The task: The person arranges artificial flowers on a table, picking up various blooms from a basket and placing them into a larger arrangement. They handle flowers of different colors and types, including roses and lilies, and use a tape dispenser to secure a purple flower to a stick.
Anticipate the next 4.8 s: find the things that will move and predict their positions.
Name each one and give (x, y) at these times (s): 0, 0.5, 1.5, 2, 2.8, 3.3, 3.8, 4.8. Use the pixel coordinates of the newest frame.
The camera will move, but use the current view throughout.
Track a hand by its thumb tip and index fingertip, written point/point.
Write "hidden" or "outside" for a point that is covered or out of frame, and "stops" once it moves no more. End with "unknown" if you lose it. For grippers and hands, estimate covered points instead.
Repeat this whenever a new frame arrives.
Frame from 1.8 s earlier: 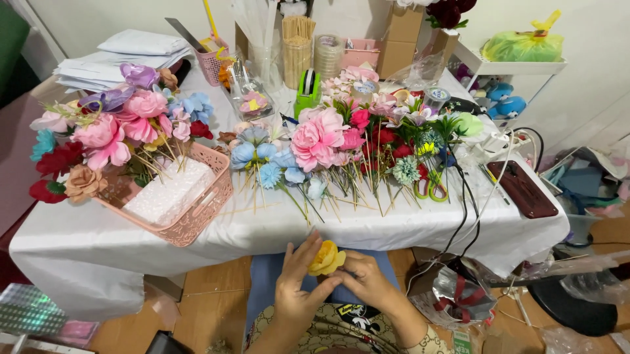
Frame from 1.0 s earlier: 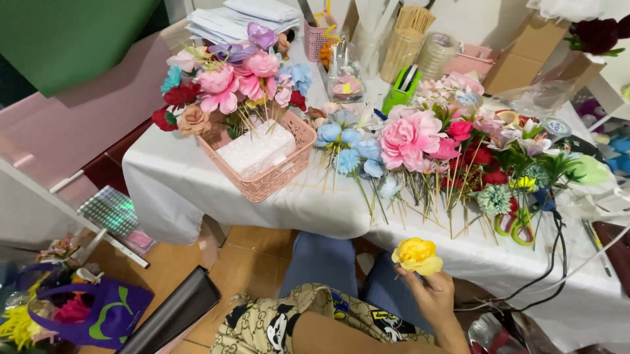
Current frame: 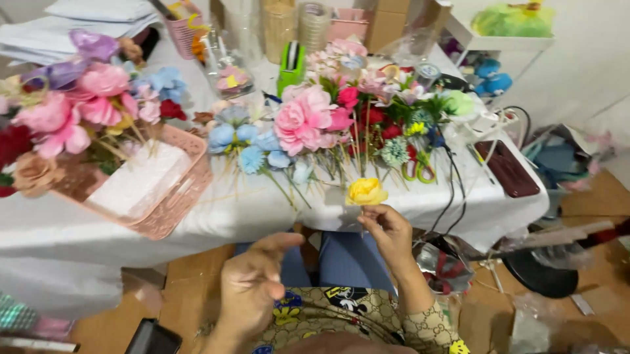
yellow rose: (366, 192) (422, 139) (424, 119) stops
small red rose: (5, 184) (5, 184) (5, 184) (5, 184) outside outside (82, 194) (316, 233)
left hand: (281, 289)/(276, 282) (253, 200)/(256, 205) (254, 208)/(255, 206) (57, 200)/(60, 198) (4, 183)/(21, 187) outside (119, 208)/(115, 211) (319, 253)/(325, 243)
right hand: (361, 220)/(364, 210) (413, 166)/(419, 157) (414, 162)/(412, 157) (384, 172)/(381, 169) (381, 176)/(376, 171) (381, 175)/(377, 171) (367, 183)/(363, 185) (318, 261)/(314, 258)

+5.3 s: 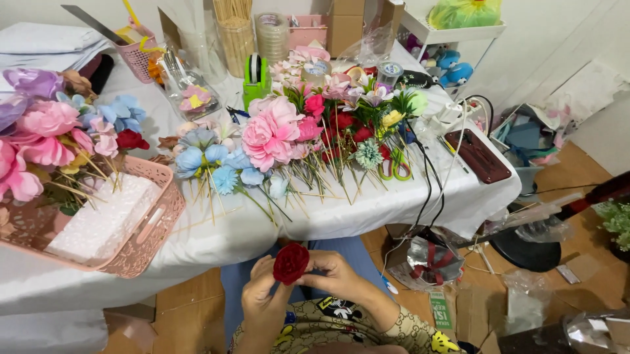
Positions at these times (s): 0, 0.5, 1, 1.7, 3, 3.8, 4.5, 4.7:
small red rose: (290, 264) (291, 262) (293, 260) (408, 119) hidden hidden hidden hidden
left hand: (296, 273)/(302, 275) (295, 272)/(303, 268) (297, 269)/(305, 265) (245, 232)/(245, 225) (246, 253)/(234, 237) (36, 220)/(26, 226) (3, 220)/outside (12, 204)/(2, 194)
right hand: (296, 281)/(292, 277) (295, 284)/(293, 280) (306, 283)/(303, 278) (408, 168)/(409, 161) (358, 180)/(359, 180) stops

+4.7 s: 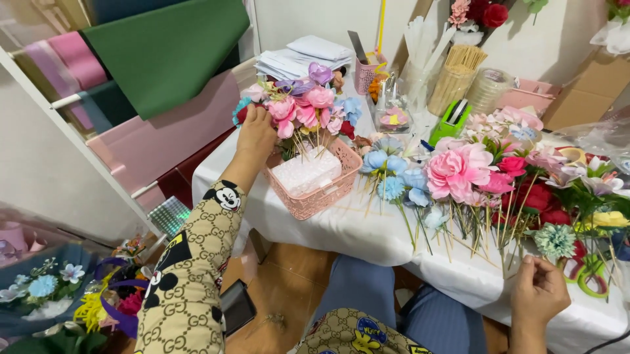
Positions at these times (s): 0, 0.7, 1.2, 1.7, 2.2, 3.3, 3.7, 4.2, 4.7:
ruffled dark red flower: (243, 115) (263, 110) (297, 132) (335, 141) (384, 172) (564, 204) (543, 202) (552, 200) (550, 201)
left hand: (269, 139)/(267, 131) (272, 129)/(275, 137) (312, 159)/(314, 152) (331, 146)/(334, 143) (400, 212)/(407, 217) (377, 210)/(379, 200) (374, 215)/(376, 211) stops
right hand: (532, 257)/(535, 257) (533, 256)/(534, 256) (532, 257)/(532, 256) (533, 257)/(534, 256) (479, 273)/(474, 266) (537, 250)/(553, 234) (524, 244)/(531, 237) (524, 240)/(534, 230) (539, 248)/(545, 240)

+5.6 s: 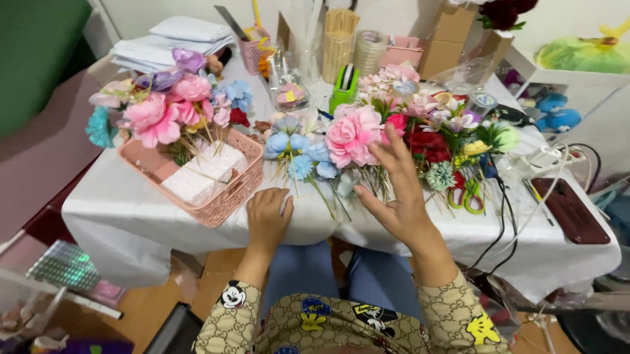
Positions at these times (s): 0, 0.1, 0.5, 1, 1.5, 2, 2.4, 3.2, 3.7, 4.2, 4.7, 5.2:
tan rose: hidden hidden hidden hidden (202, 147) (336, 239) (359, 256) (346, 251) (347, 253) (350, 257) (422, 207) (469, 197)
left hand: (290, 198)/(287, 193) (290, 198)/(286, 193) (291, 213)/(293, 205) (199, 173)/(204, 177) (191, 170)/(192, 165) (338, 258)/(344, 250) (352, 266)/(339, 282) (350, 267)/(347, 285) (350, 266)/(344, 280) (348, 264)/(350, 272) (350, 271)/(348, 247) (290, 222)/(283, 205)
right hand: (354, 184)/(368, 142) (350, 190)/(355, 161) (365, 191)/(359, 193) (361, 194)/(357, 196) (362, 197)/(358, 196) (344, 269)/(341, 273) (360, 272)/(362, 279) (351, 277)/(349, 274) (353, 274)/(350, 268) (350, 275)/(352, 278) (411, 234)/(409, 228) (445, 229)/(448, 221)

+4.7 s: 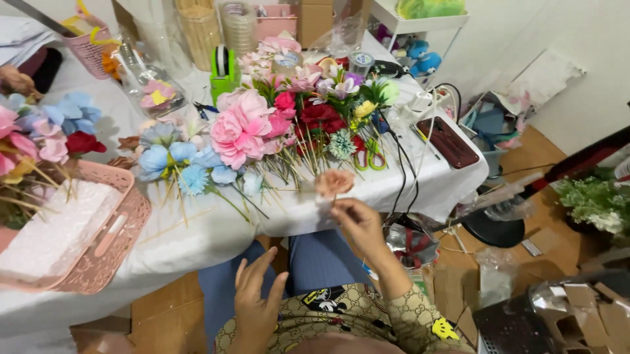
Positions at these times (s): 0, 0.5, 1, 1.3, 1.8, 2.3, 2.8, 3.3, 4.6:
tan rose: (335, 183) (374, 159) (183, 150) (125, 143) (125, 155) stops
large pink peony: outside outside outside outside outside outside outside outside (363, 144)
small green sprig: hidden hidden hidden hidden hidden hidden outside (185, 235) hidden
left hand: (284, 275)/(275, 251) (205, 245)/(189, 230) (208, 247)/(192, 233) (209, 250)/(192, 235) (130, 266)/(124, 264) (24, 203)/(17, 209) outside (7, 215)/(10, 217) (229, 311)/(229, 298)
right hand: (333, 213)/(329, 208) (362, 196)/(362, 187) (204, 205)/(201, 180) (137, 183)/(138, 172) (201, 212)/(196, 208) (239, 217)/(236, 214) (240, 216)/(237, 215) (236, 213)/(232, 210) (353, 171)/(358, 169)

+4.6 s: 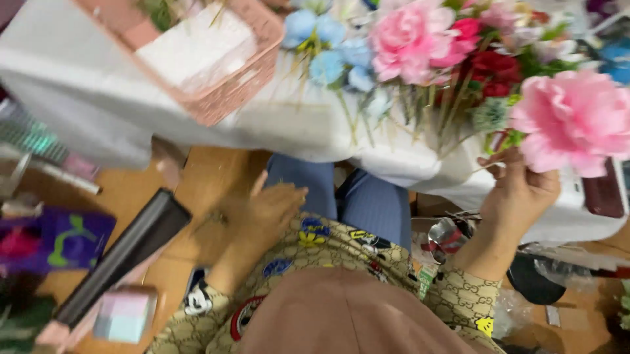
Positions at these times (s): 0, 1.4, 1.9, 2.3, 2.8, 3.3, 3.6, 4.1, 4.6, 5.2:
large pink peony: (574, 122) (463, 30) stops
small green sprig: hidden (270, 191) (370, 198) (427, 209) (433, 203) (410, 195) (435, 182) (500, 36) outside hidden
left hand: (297, 203)/(304, 192) (276, 196)/(276, 180) (360, 199)/(369, 192) (426, 232)/(443, 211) (421, 228)/(423, 224) (407, 217)/(411, 215) (416, 211)/(415, 190) (338, 100)/(326, 110) (330, 97)/(322, 103) (333, 103)/(332, 94)
right hand: (508, 145)/(517, 146) (446, 74)/(451, 66) (403, 196)/(400, 177) (449, 213)/(445, 212) (451, 212)/(448, 216) (408, 221)/(414, 211) (427, 203)/(431, 195) (523, 25)/(519, 21) outside outside

